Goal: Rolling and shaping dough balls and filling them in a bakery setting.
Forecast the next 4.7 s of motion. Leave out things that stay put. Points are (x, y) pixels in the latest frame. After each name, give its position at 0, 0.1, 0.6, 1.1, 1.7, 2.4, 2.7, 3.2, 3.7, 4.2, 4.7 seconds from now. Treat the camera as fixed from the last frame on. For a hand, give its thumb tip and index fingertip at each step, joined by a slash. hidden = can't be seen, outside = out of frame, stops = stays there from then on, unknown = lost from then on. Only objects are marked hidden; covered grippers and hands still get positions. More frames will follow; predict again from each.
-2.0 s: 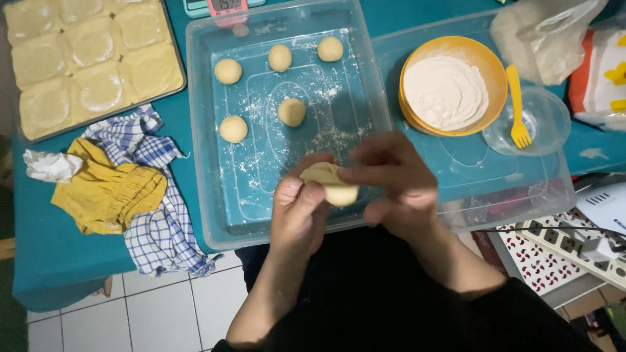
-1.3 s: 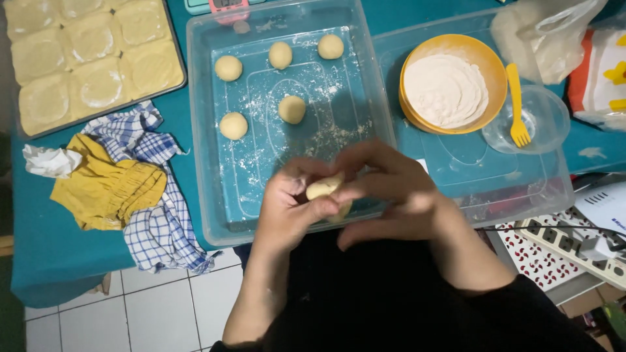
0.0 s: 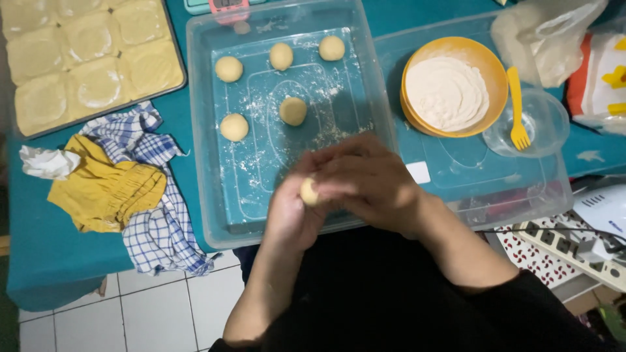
pale yellow dough ball: (311, 191) (317, 190) (307, 133) hidden hidden hidden hidden hidden hidden hidden hidden
left hand: (296, 155)/(337, 152) (315, 170)/(337, 152) (295, 139)/(312, 94) (302, 127)/(319, 82) (269, 93)/(306, 54) (291, 91)/(328, 69) (267, 92)/(316, 39) (262, 91)/(324, 72) (260, 101)/(299, 58) (271, 95)/(329, 72) (249, 104)/(298, 72)
right hand: (326, 203)/(322, 190) (337, 249)/(320, 196) (271, 167)/(262, 23) (269, 169)/(227, 52) (302, 274)/(231, 215) (283, 202)/(223, 138) (286, 149)/(248, 47) (282, 96)/(248, 18) (278, 148)/(241, 55) (274, 106)/(230, 31) (287, 173)/(251, 75)

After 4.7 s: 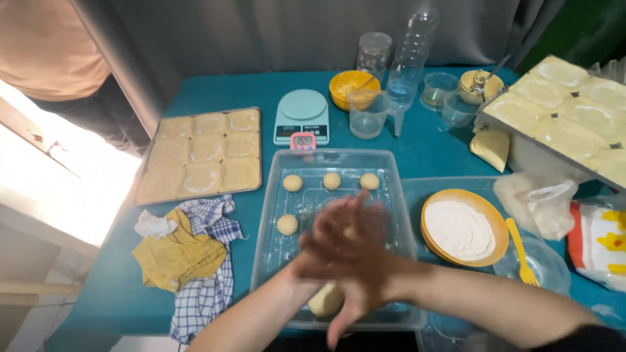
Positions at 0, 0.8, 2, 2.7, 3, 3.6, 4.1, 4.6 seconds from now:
pale yellow dough ball: hidden (361, 186) hidden (356, 206) (352, 215) (358, 226) (363, 236) (382, 242)
left hand: (326, 198)/(358, 185) (347, 190)/(378, 182) (339, 204)/(367, 179) (333, 215)/(360, 207) (333, 221)/(363, 200) (345, 217)/(372, 196) (341, 211)/(369, 210) (358, 227)/(384, 218)
right hand: (339, 255)/(325, 184) (338, 201)/(333, 148) (328, 230)/(321, 186) (349, 211)/(349, 155) (337, 256)/(312, 190) (336, 254)/(305, 177) (401, 223)/(391, 160) (395, 265)/(385, 231)

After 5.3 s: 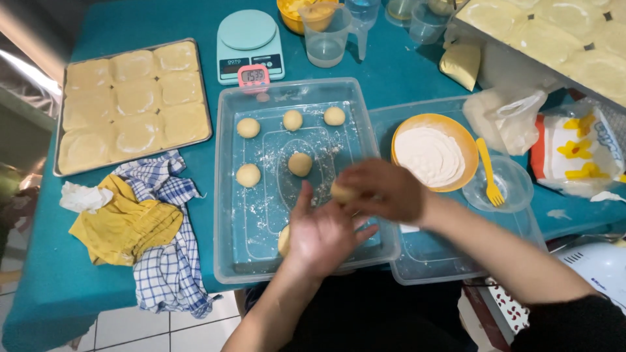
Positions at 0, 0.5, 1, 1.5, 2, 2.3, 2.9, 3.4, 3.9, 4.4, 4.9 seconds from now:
pale yellow dough ball: (344, 191) (347, 163) stops
pale yellow dough piece: (287, 241) (287, 241) (287, 241) (287, 241) (290, 247) (292, 250) (294, 254) (300, 177) (344, 184) (375, 206) (354, 195)
left hand: (305, 184)/(358, 182) (233, 185)/(269, 160) (234, 194)/(261, 175) (250, 192)/(275, 179) (299, 184)/(328, 168) (286, 173)/(305, 147) (226, 177)/(242, 152) (242, 169)/(269, 144) (321, 183)/(334, 177) (348, 213)/(309, 163) (324, 196)/(332, 179)
right hand: (350, 208)/(341, 182) (348, 164)/(337, 158) (400, 127)/(400, 123) (418, 170)/(416, 168) (321, 168)/(317, 161) (297, 185)/(299, 137) (321, 256)/(273, 269) (329, 214)/(296, 176) (339, 212)/(345, 179) (374, 218)/(374, 188) (374, 211)/(376, 187)

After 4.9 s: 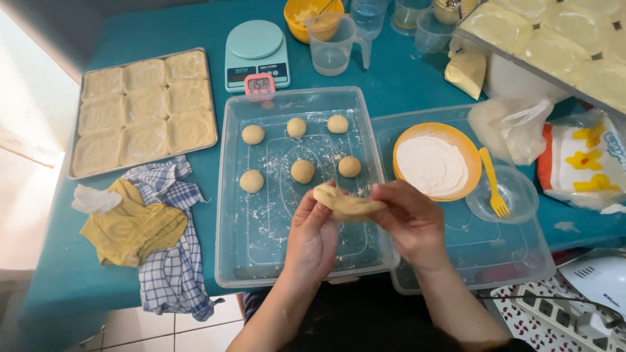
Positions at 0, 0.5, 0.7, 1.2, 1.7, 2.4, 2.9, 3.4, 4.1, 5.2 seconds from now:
pale yellow dough piece: (345, 203) (368, 210) (357, 207) (372, 222) (354, 222) (357, 209) (368, 236) (353, 230) (352, 216) (346, 211)
left hand: (323, 201)/(331, 184) (372, 233)/(360, 198) (341, 207)/(340, 194) (357, 226)/(324, 171) (334, 224)/(340, 185) (340, 209)/(342, 200) (329, 213)/(345, 186) (330, 222)/(338, 210) (341, 223)/(342, 209) (353, 232)/(346, 221)
right hand: (372, 217)/(374, 193) (381, 217)/(389, 202) (357, 228)/(360, 198) (382, 229)/(384, 210) (373, 230)/(381, 196) (361, 236)/(366, 206) (380, 243)/(382, 228) (368, 242)/(370, 212) (366, 239)/(367, 203) (360, 233)/(353, 213)

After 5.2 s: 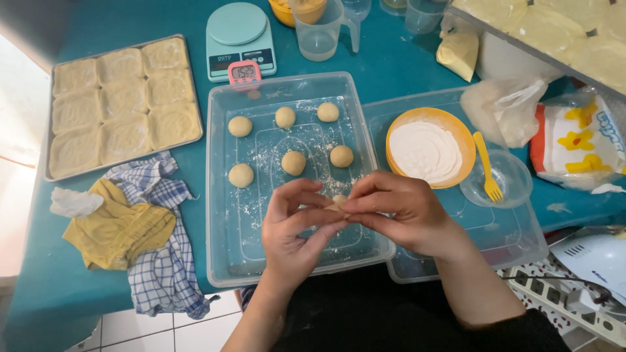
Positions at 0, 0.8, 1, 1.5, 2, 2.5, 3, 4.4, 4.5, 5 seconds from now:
pale yellow dough piece: (337, 204) (314, 231) (307, 240) (306, 224) (306, 208) (305, 193) hidden (307, 198) (327, 220) (309, 180)
left hand: (345, 225)/(338, 214) (291, 200)/(313, 162) (265, 197)/(299, 155) (308, 192)/(327, 162) (309, 178)/(321, 162) (265, 192)/(291, 147) (273, 297)/(227, 201) (271, 193)/(298, 151) (308, 193)/(321, 168) (277, 194)/(304, 157)
right hand: (352, 227)/(345, 207) (300, 254)/(267, 159) (300, 201)/(285, 110) (292, 215)/(281, 123) (308, 294)/(254, 198) (295, 235)/(272, 142) (296, 292)/(245, 212) (294, 257)/(263, 163) (297, 284)/(252, 193) (294, 234)/(270, 147)

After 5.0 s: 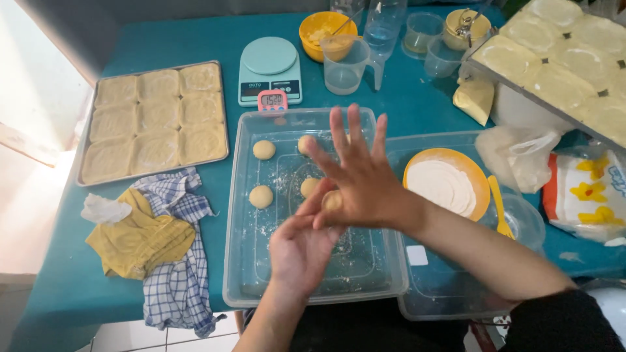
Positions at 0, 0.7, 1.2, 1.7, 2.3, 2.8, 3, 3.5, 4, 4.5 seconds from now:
pale yellow dough piece: (333, 202) (334, 226) (338, 228) (341, 229) (363, 228) (364, 229) (362, 229) (334, 228) (317, 249) (319, 250)
left hand: (305, 212)/(329, 181) (300, 220)/(326, 187) (309, 318)/(284, 234) (304, 218)/(335, 192) (336, 203)/(372, 206) (325, 193)/(364, 195) (347, 215)/(369, 219) (321, 221)/(340, 221) (296, 220)/(275, 194) (302, 225)/(287, 199)
right hand: (313, 253)/(300, 169) (316, 228)/(315, 146) (301, 274)/(282, 196) (320, 271)/(308, 186) (365, 248)/(361, 220) (364, 234)/(368, 231) (369, 232)/(363, 207) (344, 244)/(342, 218) (320, 248)/(313, 233) (322, 244)/(315, 230)

